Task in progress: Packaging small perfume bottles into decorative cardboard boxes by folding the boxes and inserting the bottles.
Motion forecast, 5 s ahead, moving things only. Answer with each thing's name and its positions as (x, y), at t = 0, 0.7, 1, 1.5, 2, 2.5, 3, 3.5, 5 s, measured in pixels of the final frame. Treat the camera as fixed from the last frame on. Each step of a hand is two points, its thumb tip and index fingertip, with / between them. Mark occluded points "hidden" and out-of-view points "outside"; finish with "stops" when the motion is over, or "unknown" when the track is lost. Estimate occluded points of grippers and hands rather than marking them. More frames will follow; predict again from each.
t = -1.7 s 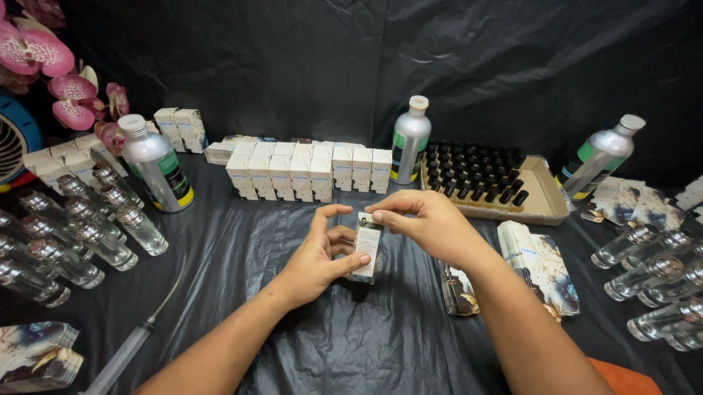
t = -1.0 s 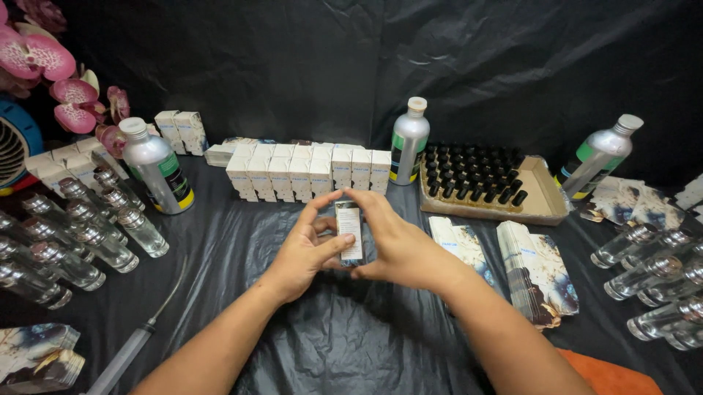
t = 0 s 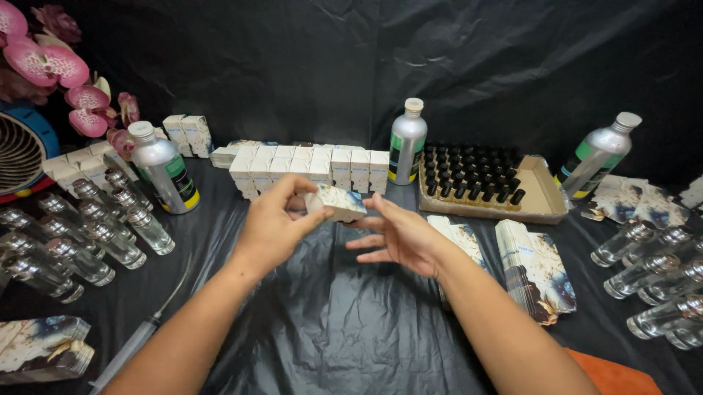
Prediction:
assembled marble-patterned perfume box: (336, 204) (343, 185) (344, 183) (336, 179) stops
foldable marble-patterned perfume box: (461, 250) (461, 250) (461, 250) (461, 250) (461, 250) (461, 250) (461, 250) (461, 250) (349, 228)
left hand: (327, 213)/(315, 190) (341, 190)/(346, 175) (340, 182)/(346, 169) (351, 201)/(357, 195) (350, 208)/(353, 199) (351, 206)/(350, 206) (353, 206)/(349, 208) (356, 220)/(360, 206) (357, 233)/(353, 211)
right hand: (374, 193)/(356, 207) (394, 221)/(396, 209) (393, 227)/(395, 213) (394, 232)/(393, 220) (393, 233)/(393, 222) (392, 233)/(393, 223) (393, 233)/(394, 224) (412, 223)/(410, 209) (392, 213)/(393, 209)

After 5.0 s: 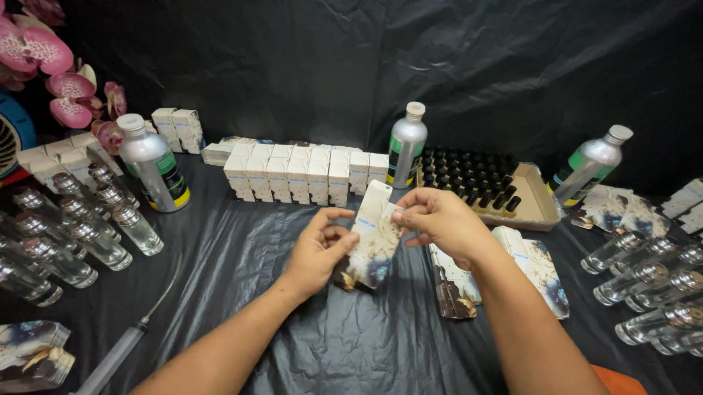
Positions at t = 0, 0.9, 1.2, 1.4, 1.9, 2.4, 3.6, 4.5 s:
foldable marble-patterned perfume box: (371, 237) (369, 211) (367, 208) (372, 214) (370, 211) (366, 208) (350, 207) (339, 213)
left hand: (356, 236)/(352, 213) (366, 237)/(363, 235) (362, 235)/(360, 232) (367, 243)/(365, 239) (364, 240)/(362, 237) (362, 235)/(361, 232) (323, 205)/(315, 199) (362, 232)/(353, 226)
right hand: (394, 217)/(394, 213) (370, 202)/(405, 172) (352, 228)/(352, 216) (372, 206)/(373, 198) (363, 213)/(361, 203) (347, 233)/(346, 223) (369, 219)/(378, 199) (352, 242)/(357, 231)

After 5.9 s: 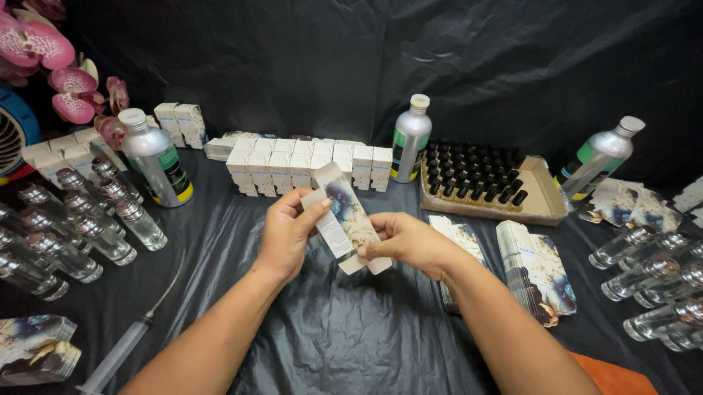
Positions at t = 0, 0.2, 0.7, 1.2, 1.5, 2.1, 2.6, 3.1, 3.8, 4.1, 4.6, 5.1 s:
foldable marble-patterned perfume box: (345, 219) (356, 209) (358, 234) (365, 247) (369, 247) (378, 265) stops
left hand: (332, 203)/(327, 205) (328, 199)/(334, 195) (351, 219)/(340, 206) (361, 231)/(353, 201) (364, 239)/(360, 202) (379, 258)/(380, 227) (378, 257)/(381, 228) (377, 256)/(379, 225) (377, 257)/(378, 227) (373, 255)/(377, 224) (377, 257)/(379, 227) (378, 259)/(380, 228)
right hand: (354, 256)/(346, 238) (368, 235)/(352, 220) (381, 224)/(362, 210) (366, 221)/(364, 198) (371, 226)/(367, 211) (377, 206)/(376, 203) (378, 211)/(378, 204) (375, 210)/(376, 201) (373, 211)/(374, 204) (378, 210)/(377, 200) (374, 212)/(373, 203) (372, 213)/(374, 202)

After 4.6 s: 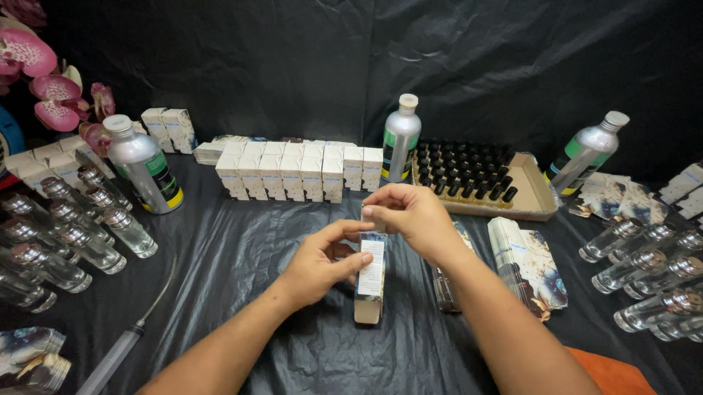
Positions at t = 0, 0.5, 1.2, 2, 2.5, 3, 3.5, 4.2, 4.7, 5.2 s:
foldable marble-patterned perfume box: (371, 266) (373, 268) (369, 266) (365, 261) (364, 262) (361, 263) (359, 256) (358, 252) (367, 228) (365, 228)
left hand: (369, 258)/(370, 228) (370, 260)/(372, 229) (365, 256)/(366, 226) (362, 252)/(358, 221) (359, 247)/(358, 221) (357, 245)/(349, 218) (352, 238)/(347, 208) (350, 233)/(351, 204) (342, 226)/(331, 206) (373, 271)/(341, 194)
right hand: (365, 213)/(364, 204) (363, 214)/(365, 204) (366, 212)/(367, 202) (375, 215)/(368, 209) (372, 220)/(365, 214) (369, 223)/(362, 217) (373, 217)/(361, 208) (368, 235)/(356, 193) (380, 236)/(374, 173) (359, 221)/(375, 182)

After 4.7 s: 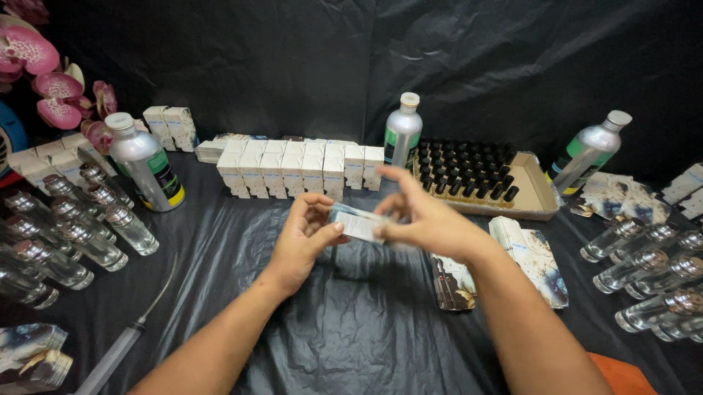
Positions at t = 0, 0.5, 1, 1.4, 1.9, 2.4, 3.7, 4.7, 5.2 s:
foldable marble-patterned perfume box: (368, 226) (366, 226) (368, 241) (377, 255) stops
left hand: (343, 224)/(333, 204) (374, 270)/(342, 193) (372, 262)/(366, 208) (376, 275)/(375, 227) (372, 267)/(372, 220) stops
right hand: (381, 234)/(375, 171) (361, 219)/(376, 180) (368, 232)/(371, 184) (370, 203)/(370, 194) (374, 199)/(371, 190) (369, 199)/(370, 193) (374, 204)/(370, 195) (367, 207)/(369, 195) (372, 204)/(372, 193)

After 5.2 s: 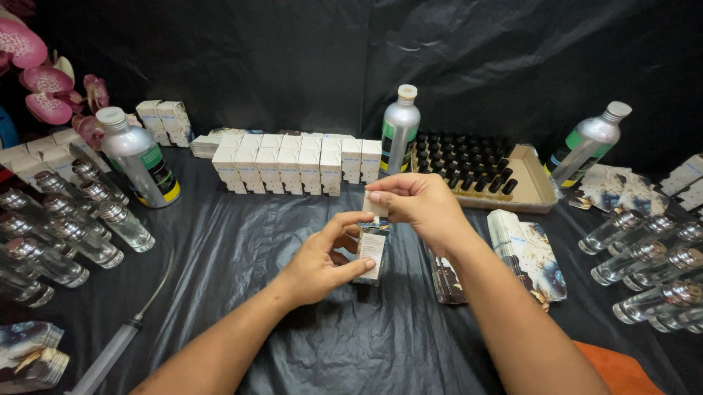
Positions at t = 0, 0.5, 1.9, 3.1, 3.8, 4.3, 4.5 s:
foldable marble-patterned perfume box: (370, 250) (370, 250) (362, 236) (366, 233) (361, 234) (357, 242) (356, 242)
small black-capped perfume bottle: hidden hidden hidden (518, 157) (446, 127) (360, 207) (358, 213)
left hand: (371, 266)/(370, 218) (370, 266)/(369, 218) (361, 254)/(343, 187) (366, 243)/(360, 213) (360, 246)/(353, 210) (356, 254)/(352, 214) (356, 252)/(350, 213)
right hand: (369, 198)/(369, 188) (373, 198)/(369, 188) (373, 209)/(369, 161) (514, 148)/(513, 142) (463, 109)/(462, 94) (364, 189)/(363, 175) (354, 200)/(356, 188)

